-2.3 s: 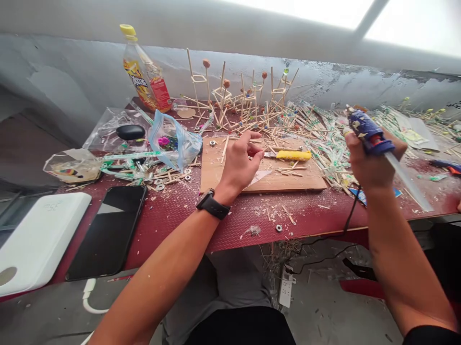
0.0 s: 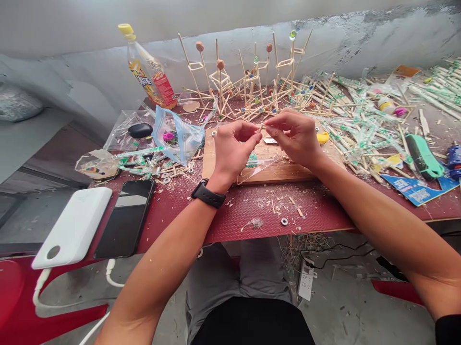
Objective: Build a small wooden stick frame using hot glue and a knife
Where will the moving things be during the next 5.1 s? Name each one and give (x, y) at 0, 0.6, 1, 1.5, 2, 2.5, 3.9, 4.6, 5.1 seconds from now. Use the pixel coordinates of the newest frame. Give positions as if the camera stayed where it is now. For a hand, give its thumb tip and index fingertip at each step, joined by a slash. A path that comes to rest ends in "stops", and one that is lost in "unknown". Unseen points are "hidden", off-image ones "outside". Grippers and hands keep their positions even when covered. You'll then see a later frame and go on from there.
left hand: (260, 136)/(261, 133) (261, 137)/(263, 141) (261, 138)/(263, 142) (260, 136)/(261, 140) (262, 138)/(263, 142) (263, 137)/(263, 142) (263, 140)/(265, 146) (265, 139)/(264, 141) (272, 142)/(262, 126)
right hand: (267, 130)/(264, 130) (267, 130)/(263, 131) (266, 130)/(263, 134) (273, 120)/(273, 116) (265, 135)/(264, 130) (266, 135)/(265, 129) (264, 135)/(265, 139) (269, 133)/(271, 135) (272, 129)/(272, 133)

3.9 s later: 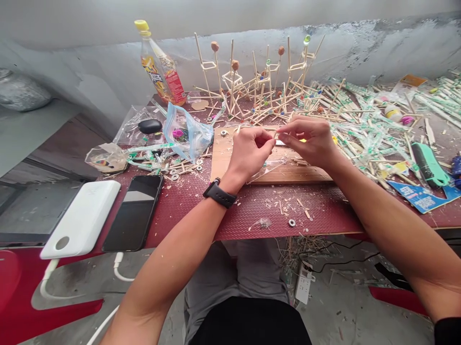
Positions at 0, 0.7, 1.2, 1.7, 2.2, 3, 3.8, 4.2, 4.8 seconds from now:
left hand: (274, 142)/(275, 147) (275, 140)/(275, 142) (283, 144)/(274, 127) (279, 138)/(277, 136) (284, 134)/(280, 135) (278, 137)/(272, 121) (257, 134)/(263, 117) (261, 133)/(264, 119) (260, 135)/(266, 122)
right hand: (276, 136)/(276, 140) (280, 134)/(281, 137) (283, 131)/(283, 135) (280, 132)/(282, 135) (279, 135)/(280, 138) stops

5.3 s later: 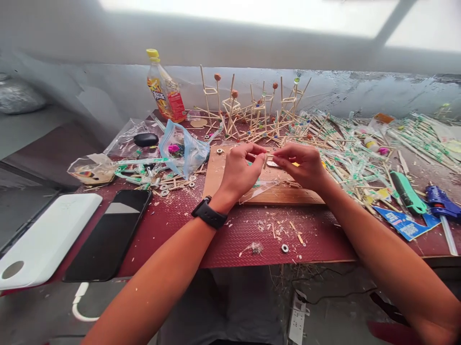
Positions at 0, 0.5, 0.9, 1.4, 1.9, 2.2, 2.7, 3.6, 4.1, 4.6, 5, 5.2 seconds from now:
left hand: (263, 155)/(268, 155) (255, 153)/(266, 153) (271, 154)/(272, 158) (271, 157)/(270, 160) (269, 157)/(272, 160) (270, 157)/(273, 157) (263, 154)/(265, 154) (264, 155)/(263, 159) (267, 156)/(273, 162) (270, 156)/(270, 162) (273, 157)/(270, 163) (274, 159)/(270, 164)

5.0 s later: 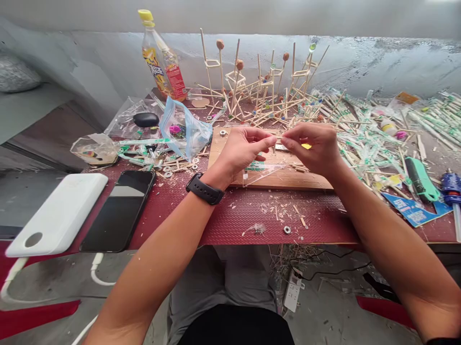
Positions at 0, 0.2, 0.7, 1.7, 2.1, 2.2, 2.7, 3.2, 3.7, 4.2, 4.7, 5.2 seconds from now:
left hand: (280, 138)/(276, 144) (281, 140)/(275, 146) (279, 143)/(275, 148) (274, 130)/(275, 144) (283, 138)/(277, 148) (281, 138)/(276, 147) stops
right hand: (280, 140)/(282, 147) (280, 140)/(281, 148) (276, 144)/(280, 151) (284, 139)/(283, 144) (282, 141)/(279, 146) (281, 141)/(280, 147) (280, 144)/(279, 150) (281, 143)/(280, 149) (279, 144)/(280, 148) (276, 147)/(276, 144) (272, 155)/(272, 137) (270, 167)/(270, 140)

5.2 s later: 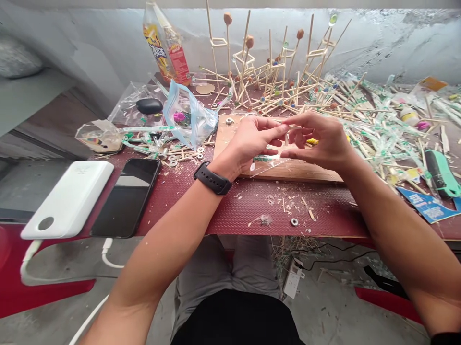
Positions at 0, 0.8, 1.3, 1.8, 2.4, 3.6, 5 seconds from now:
left hand: (289, 126)/(286, 134) (298, 123)/(286, 135) (291, 126)/(285, 135) (300, 121)/(287, 135) (297, 123)/(286, 137) (309, 121)/(287, 142) (283, 131)/(279, 123)
right hand: (278, 157)/(280, 127) (279, 148)/(282, 133) (277, 149)/(281, 134) (287, 130)/(288, 136) stops

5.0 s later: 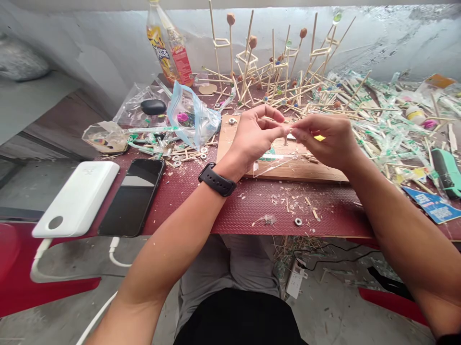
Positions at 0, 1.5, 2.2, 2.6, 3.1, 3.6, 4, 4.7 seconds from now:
left hand: (287, 131)/(283, 123) (283, 130)/(282, 124) (280, 129)/(281, 122) (280, 131)/(282, 123) (283, 132)/(287, 126) (290, 125)/(284, 128) (304, 125)/(288, 133) (300, 118)/(288, 128)

